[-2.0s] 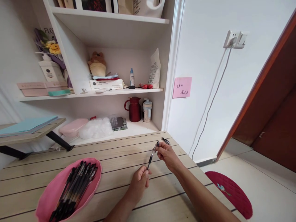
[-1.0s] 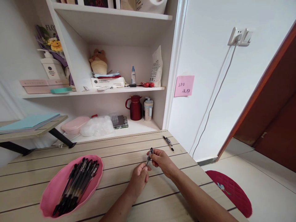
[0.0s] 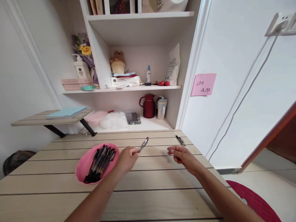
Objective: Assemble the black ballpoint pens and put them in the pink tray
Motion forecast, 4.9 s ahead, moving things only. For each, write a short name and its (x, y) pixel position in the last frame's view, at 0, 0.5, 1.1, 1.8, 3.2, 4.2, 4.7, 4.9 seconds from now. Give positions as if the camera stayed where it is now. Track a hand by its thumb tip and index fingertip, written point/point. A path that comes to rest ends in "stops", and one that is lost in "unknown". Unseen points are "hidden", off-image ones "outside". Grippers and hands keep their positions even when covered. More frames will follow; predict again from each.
black ballpoint pen: (180, 141) (180, 141) (170, 143) (159, 151) (167, 157) stops
left hand: (139, 155)/(138, 158) (103, 161)/(105, 158) (147, 155)/(148, 157) (158, 154)/(160, 161) (167, 162)/(167, 168) stops
right hand: (172, 152)/(169, 150) (191, 154)/(192, 157) (175, 151)/(177, 155) (186, 145)/(187, 142) (169, 151)/(168, 150) (170, 151)/(171, 154) stops

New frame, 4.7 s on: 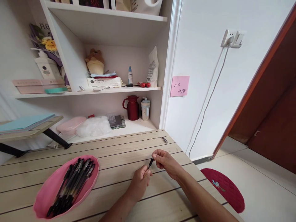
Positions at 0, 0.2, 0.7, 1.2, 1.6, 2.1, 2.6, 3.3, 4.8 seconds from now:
black ballpoint pen: (149, 166) (149, 166) (149, 166) (149, 167) (149, 166) (148, 166) (145, 161) (145, 159) (85, 169)
clear pen cap with black clip: (165, 140) (165, 140) (165, 140) (165, 140) (165, 140) (165, 140) (162, 138) (147, 146) (85, 163)
left hand: (151, 171)/(151, 177) (151, 170)/(151, 177) (151, 170)/(151, 177) (151, 170)/(151, 177) (151, 170)/(151, 177) (150, 170)/(150, 176) (146, 166)/(147, 172) (146, 166)/(147, 172) (84, 176)/(87, 176)
right hand: (153, 156)/(154, 159) (153, 157)/(156, 159) (153, 157)/(152, 157) (153, 160)/(155, 160) (153, 160)/(154, 160) (151, 158)/(154, 161) (163, 140)/(163, 139) (146, 146)/(147, 145) (144, 188)/(145, 189)

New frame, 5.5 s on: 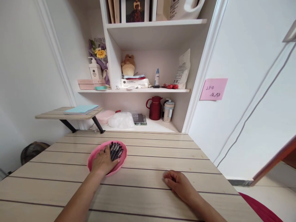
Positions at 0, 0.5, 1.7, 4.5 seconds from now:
left hand: (118, 159)/(108, 146) (116, 160)/(108, 147) (128, 139)/(124, 126) unknown
right hand: (166, 180)/(166, 183) (166, 178)/(166, 181) (176, 136)/(182, 124) unknown

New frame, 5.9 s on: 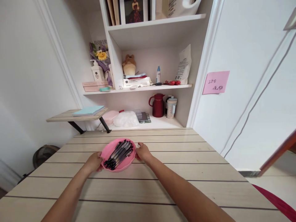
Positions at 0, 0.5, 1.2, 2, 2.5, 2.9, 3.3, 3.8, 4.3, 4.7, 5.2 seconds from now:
pink oval tray: (118, 155) (123, 160) (121, 161) stops
right hand: (133, 147)/(137, 143) (137, 164)/(138, 158) (147, 183)/(142, 181) unknown

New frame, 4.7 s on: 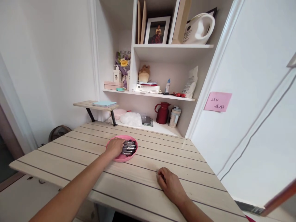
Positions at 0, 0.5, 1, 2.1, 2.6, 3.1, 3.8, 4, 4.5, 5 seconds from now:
black ballpoint pen: hidden hidden (157, 162) (162, 159) (162, 159) (161, 159) (158, 155) (157, 154) (185, 153) (187, 150)
clear pen cap with black clip: hidden hidden (162, 154) (166, 154) (170, 158) (171, 158) (165, 157) (163, 157) hidden hidden
left hand: (124, 145)/(127, 147) (129, 143)/(128, 139) (160, 161)/(158, 160) (165, 160)/(166, 160) (165, 160)/(165, 160) (165, 160)/(165, 160) (161, 154)/(160, 151) (158, 151)/(158, 149) (160, 153)/(162, 152) (167, 157)/(167, 159)
right hand: (160, 176)/(158, 178) (160, 175)/(158, 178) (166, 146)/(162, 147) (166, 147)/(167, 153) (167, 147)/(166, 152) (167, 147)/(165, 151) (163, 151)/(166, 155) (156, 157)/(160, 159) (187, 156)/(187, 156) (189, 154)/(187, 153)

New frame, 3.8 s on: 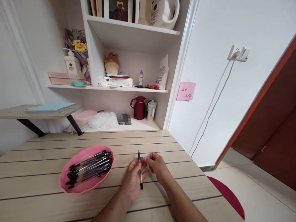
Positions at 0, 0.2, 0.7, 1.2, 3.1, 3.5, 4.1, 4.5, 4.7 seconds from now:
black ballpoint pen: (140, 170) (138, 168) (168, 152) (168, 147) (172, 141) stops
clear pen cap with black clip: (148, 165) (146, 165) hidden hidden hidden hidden hidden (146, 156) (146, 157)
left hand: (143, 163)/(142, 159) (140, 161)/(139, 157) (142, 161)/(144, 159) (150, 164)/(150, 166) unknown
right hand: (145, 157)/(149, 161) (138, 168)/(143, 169) (169, 153)/(169, 153) (169, 149)/(168, 148) (174, 137)/(173, 138) (174, 134)/(173, 136) (141, 150)/(141, 153) (151, 144)/(153, 147) (149, 158)/(151, 160)

